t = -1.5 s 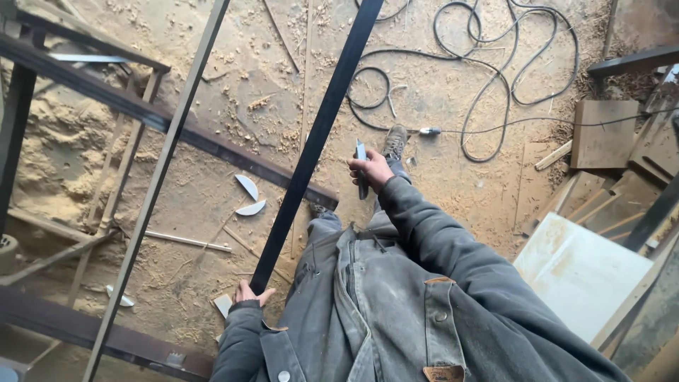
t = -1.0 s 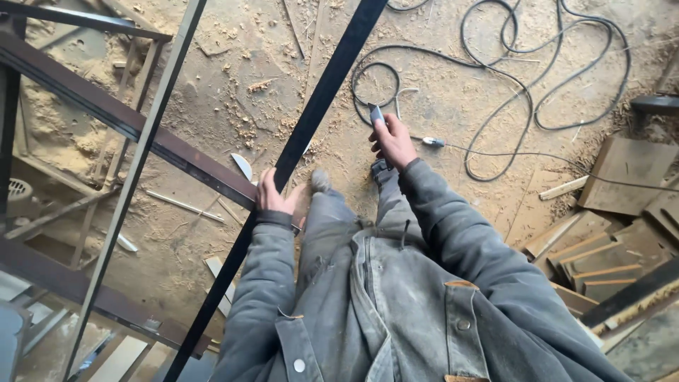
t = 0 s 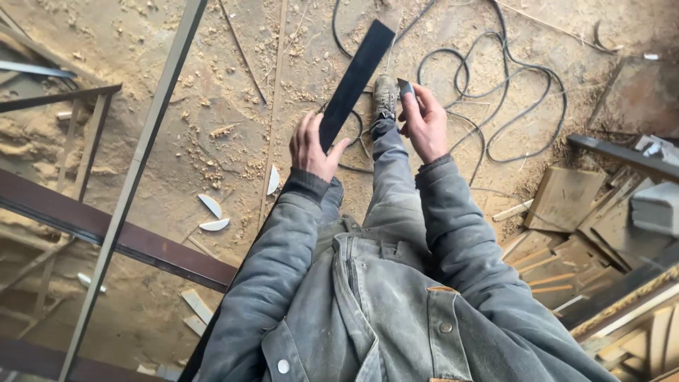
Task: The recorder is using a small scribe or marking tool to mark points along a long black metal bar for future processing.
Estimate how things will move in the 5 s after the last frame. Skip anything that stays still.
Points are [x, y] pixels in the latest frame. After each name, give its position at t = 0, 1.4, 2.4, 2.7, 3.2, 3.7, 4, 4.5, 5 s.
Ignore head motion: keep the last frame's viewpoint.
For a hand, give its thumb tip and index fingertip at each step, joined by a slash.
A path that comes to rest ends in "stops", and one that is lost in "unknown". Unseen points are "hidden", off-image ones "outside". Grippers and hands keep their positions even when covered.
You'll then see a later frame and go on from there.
long black bar: [331, 123] [304, 122] [299, 134] [285, 173] [285, 175] [286, 178] [285, 178] [282, 186] [277, 196]
small gray blade tool: [407, 97] [412, 1] [399, 36] [401, 37] [387, 50] [374, 79] [364, 92] [356, 109] [347, 124]
left hand: [347, 142]/[318, 114] [388, 45]/[363, 13] [380, 52]/[356, 17] [338, 98]/[332, 107] [340, 95]/[330, 121] [340, 93]/[333, 118] [338, 91]/[333, 116] [337, 91]/[335, 113] [337, 94]/[331, 119]
right hand: [407, 96]/[404, 87] [414, 7]/outside [397, 41]/[397, 34] [400, 42]/[401, 37] [386, 54]/[388, 47] [373, 83]/[374, 78] [363, 97]/[364, 90] [355, 114]/[357, 107] [347, 131]/[350, 121]

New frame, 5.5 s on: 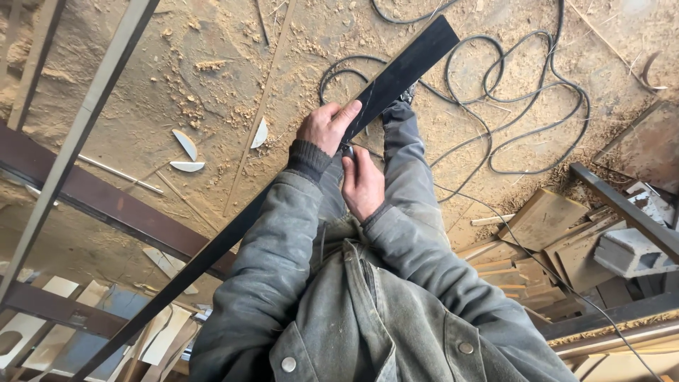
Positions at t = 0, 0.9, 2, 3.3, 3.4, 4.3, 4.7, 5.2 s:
long black bar: [258, 206] [277, 193] [275, 194] [278, 190] [279, 191] [225, 240] [221, 247] [217, 251]
small gray blade tool: [348, 152] [334, 171] [300, 192] [271, 217] [270, 217] [266, 225] [253, 235] [245, 244]
left hand: [356, 101]/[340, 124] [272, 190]/[260, 208] [271, 190]/[261, 205] [265, 191]/[262, 207] [265, 192]/[262, 205] [214, 222]/[219, 215] [208, 245]/[205, 251] [206, 247]/[202, 256]
right hand: [346, 159]/[351, 148] [333, 177]/[336, 168] [298, 198]/[302, 191] [269, 224]/[273, 214] [268, 224]/[273, 214] [264, 231]/[268, 225] [251, 240]/[255, 231] [243, 249]/[247, 241]

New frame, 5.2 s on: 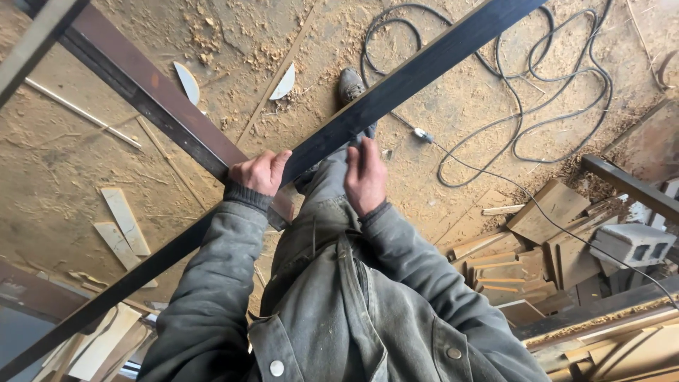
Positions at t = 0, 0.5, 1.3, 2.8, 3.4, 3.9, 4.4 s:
long black bar: [299, 159] [298, 161] [295, 163] [272, 173] [270, 173] [267, 173] [213, 215]
small gray blade tool: [355, 143] [351, 149] [324, 162] [304, 173] [280, 191] [267, 197] [316, 203]
left hand: [287, 151]/[270, 169] [287, 151]/[270, 168] [285, 152]/[269, 168] [256, 149]/[259, 154] [252, 147]/[258, 151] [249, 147]/[256, 153] [202, 212]/[189, 197]
right hand: [353, 149]/[358, 140] [349, 156]/[353, 148] [322, 168]/[327, 158] [301, 179]/[305, 172] [278, 197]/[282, 189] [265, 205]/[270, 195] [312, 209]/[314, 203]

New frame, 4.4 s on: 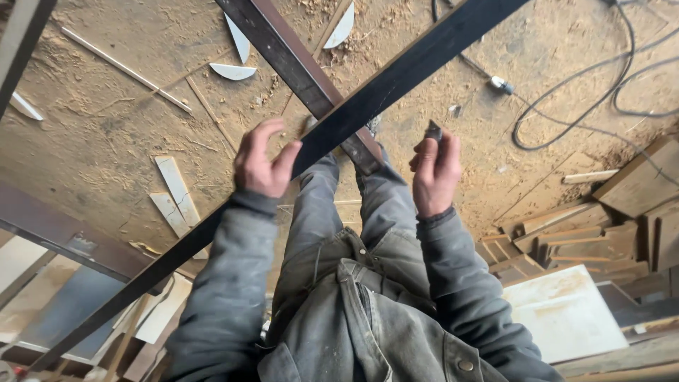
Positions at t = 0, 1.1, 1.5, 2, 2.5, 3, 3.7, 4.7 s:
long black bar: [310, 146] [351, 186] [351, 188] [346, 194] [344, 195] [337, 201] [327, 202] [303, 220]
small gray blade tool: [433, 134] [418, 192] [418, 186] [406, 189] [390, 199] [371, 205] [329, 222] [304, 237]
left hand: [296, 142]/[279, 125] [324, 203]/[300, 206] [323, 201]/[303, 204] [322, 204]/[306, 206] [324, 201]/[307, 204] [324, 203]/[306, 206] [315, 196]/[307, 198] [296, 206]/[303, 196]
right hand: [428, 140]/[429, 134] [419, 195]/[417, 187] [418, 190]/[420, 180] [405, 193]/[409, 184] [390, 202]/[396, 195] [372, 209]/[375, 202] [326, 225]/[333, 217] [305, 240]/[308, 233]

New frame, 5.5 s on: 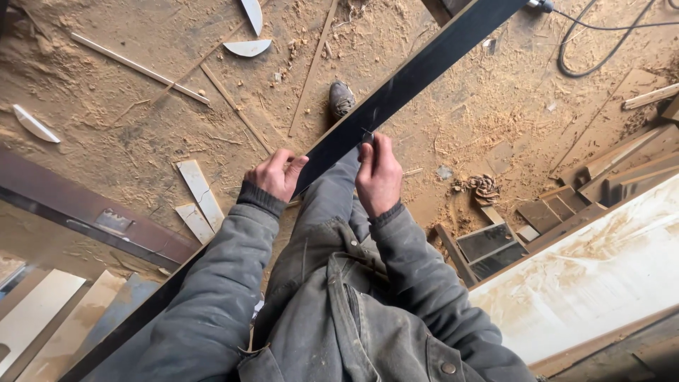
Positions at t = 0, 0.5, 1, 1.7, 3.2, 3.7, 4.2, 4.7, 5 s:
long black bar: [316, 162] [306, 168] [297, 175] [290, 179] [245, 221] [235, 227] [217, 243] [209, 255] [208, 257]
small gray blade tool: [367, 139] [334, 163] [318, 183] [297, 197] [249, 238] [222, 258] [261, 225] [251, 236] [237, 250]
left hand: [304, 157]/[291, 158] [296, 151]/[290, 153] [280, 154]/[282, 149] [274, 155]/[279, 150] [234, 210]/[226, 202] [224, 208]/[227, 201] [203, 236]/[203, 214] [192, 258]/[180, 240] [189, 258]/[180, 241]
right hand: [369, 142]/[371, 136] [334, 169]/[338, 160] [317, 185]/[319, 178] [295, 202]/[299, 192] [247, 243]/[252, 232] [220, 264]/[224, 254] [262, 229]/[264, 224] [250, 238]/[251, 232] [237, 253]/[239, 249]

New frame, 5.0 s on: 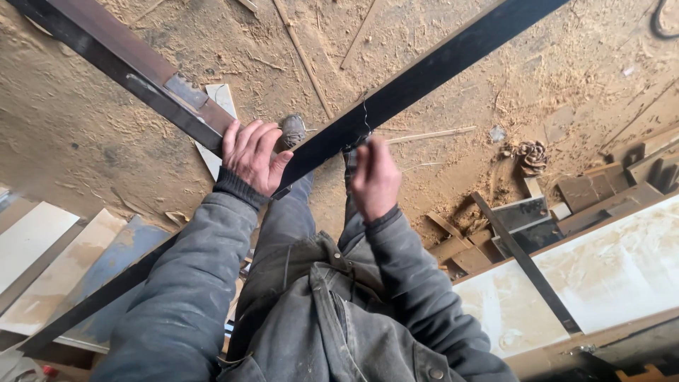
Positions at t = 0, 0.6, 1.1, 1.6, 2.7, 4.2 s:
long black bar: [312, 155] [301, 160] [292, 165] [289, 164] [298, 161] [256, 186]
small gray blade tool: [364, 143] [324, 165] [318, 172] [304, 181] [323, 164] [272, 197]
left hand: [290, 152]/[278, 130] [286, 149]/[276, 129] [284, 150]/[275, 131] [283, 147]/[273, 130] [282, 150]/[275, 132] [244, 195]/[225, 200]
right hand: [364, 147]/[367, 142] [324, 170]/[330, 160] [316, 177]/[322, 167] [302, 185]/[306, 176] [323, 169]/[327, 161] [269, 204]/[273, 195]

